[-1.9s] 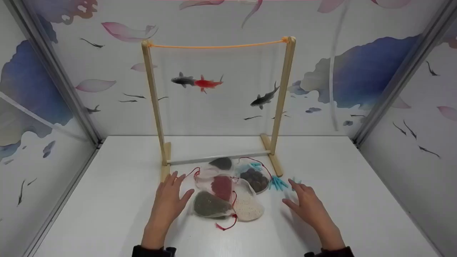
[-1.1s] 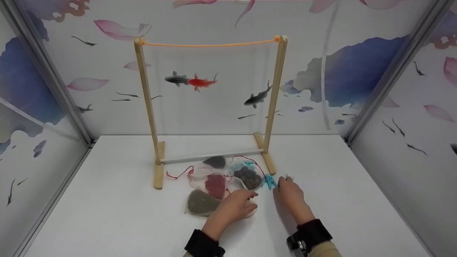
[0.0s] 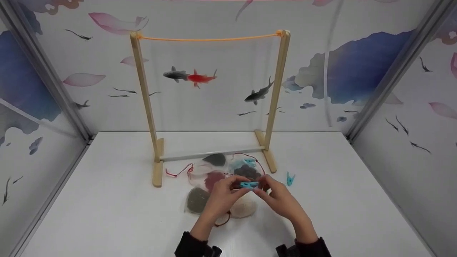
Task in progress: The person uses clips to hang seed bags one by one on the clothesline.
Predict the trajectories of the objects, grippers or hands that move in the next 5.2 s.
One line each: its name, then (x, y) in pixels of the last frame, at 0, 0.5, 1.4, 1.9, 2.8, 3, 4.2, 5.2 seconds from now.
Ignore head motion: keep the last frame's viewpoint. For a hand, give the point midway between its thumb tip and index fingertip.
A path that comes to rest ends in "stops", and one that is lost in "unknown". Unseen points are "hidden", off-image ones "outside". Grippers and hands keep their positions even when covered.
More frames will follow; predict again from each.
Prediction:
mesh bag of green seeds: (198, 201) (198, 201) (198, 201) (198, 201) (198, 201) (192, 203) (184, 181) (167, 79)
blue plastic clip: (249, 185) (242, 182) (238, 183) (239, 184) (250, 176) (251, 175) (232, 128) (180, 40)
left hand: (254, 185) (245, 182) (243, 182) (245, 184) (226, 209) (220, 206) (195, 156) (174, 59)
right hand: (257, 187) (252, 191) (249, 189) (251, 189) (259, 184) (261, 183) (244, 132) (195, 45)

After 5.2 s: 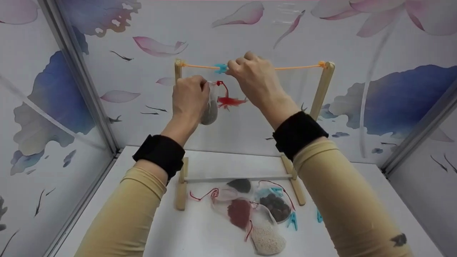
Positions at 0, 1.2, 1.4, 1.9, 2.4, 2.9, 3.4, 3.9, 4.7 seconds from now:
blue plastic clip: (222, 69) (212, 85) stops
blue plastic clip: (293, 221) (293, 221) (293, 221) (293, 221) (293, 221) (294, 219) (281, 233) (279, 222) (277, 226)
left hand: (213, 86) (209, 88) (208, 90) (249, 135) (276, 207) (279, 229) (283, 230) (278, 221) (277, 224)
right hand: (236, 74) (230, 85) (242, 92) (279, 150) (298, 221) (298, 223) (285, 234) (282, 226) (281, 231)

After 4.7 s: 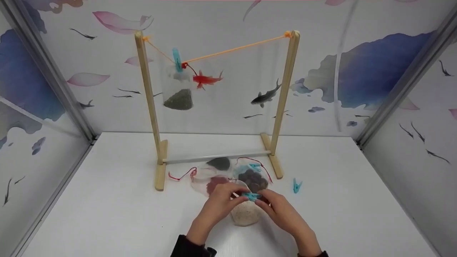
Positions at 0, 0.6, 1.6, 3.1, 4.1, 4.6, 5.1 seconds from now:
mesh bag of white seeds: (246, 213) (246, 213) (246, 213) (244, 209) (244, 204) (238, 191) (225, 145)
blue plastic clip: (251, 196) (251, 195) (253, 193) (265, 184) (266, 184) (260, 167) (237, 99)
left hand: (253, 196) (255, 194) (255, 191) (237, 204) (245, 192) (241, 180) (229, 130)
right hand: (257, 202) (260, 198) (260, 199) (275, 192) (276, 192) (272, 175) (251, 105)

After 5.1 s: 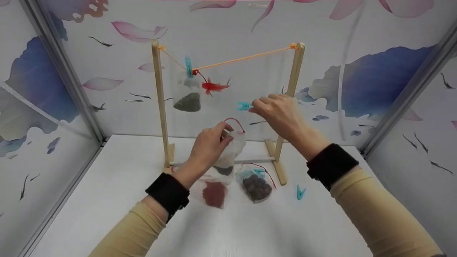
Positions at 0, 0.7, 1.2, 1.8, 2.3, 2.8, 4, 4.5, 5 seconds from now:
mesh bag of white seeds: (231, 149) (217, 100) (221, 90) (219, 100) stops
blue plastic clip: (244, 106) (229, 62) (224, 68) stops
blue plastic clip: (301, 193) (301, 193) (301, 193) (301, 193) (301, 193) (301, 193) (245, 214) (249, 202) (249, 200)
left hand: (235, 135) (220, 76) (219, 71) (219, 81) (237, 113) (265, 182) (250, 216) (256, 202) (257, 201)
right hand: (258, 112) (240, 65) (237, 70) (241, 76) (272, 114) unknown

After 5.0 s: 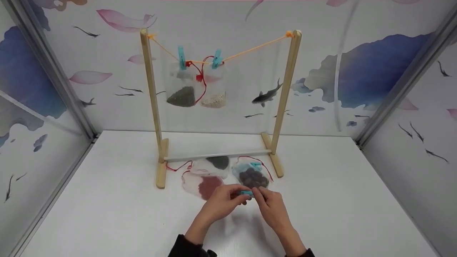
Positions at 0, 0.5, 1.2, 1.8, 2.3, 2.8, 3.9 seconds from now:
mesh bag of red seeds: (207, 186) (207, 186) (207, 186) (217, 195) (209, 191) (220, 173) (235, 94)
blue plastic clip: (247, 193) (245, 194) (249, 191) (249, 194) (253, 190) (259, 172) (238, 54)
left hand: (254, 195) (253, 195) (197, 180) (197, 194) (200, 180) (215, 161) (236, 71)
right hand: (258, 195) (256, 196) (260, 196) (258, 199) (262, 197) (270, 179) (251, 59)

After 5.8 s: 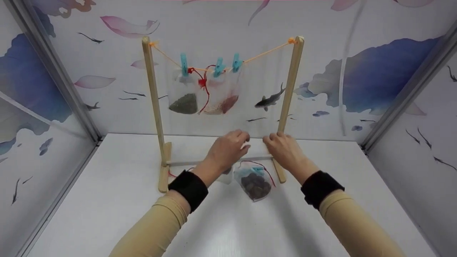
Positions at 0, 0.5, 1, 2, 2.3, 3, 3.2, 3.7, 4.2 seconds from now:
mesh bag of large brown seeds: (255, 186) (257, 185) (253, 192) (245, 187) stops
blue plastic clip: (258, 171) (258, 171) (256, 171) (249, 198) (252, 195) (254, 193) (251, 193) stops

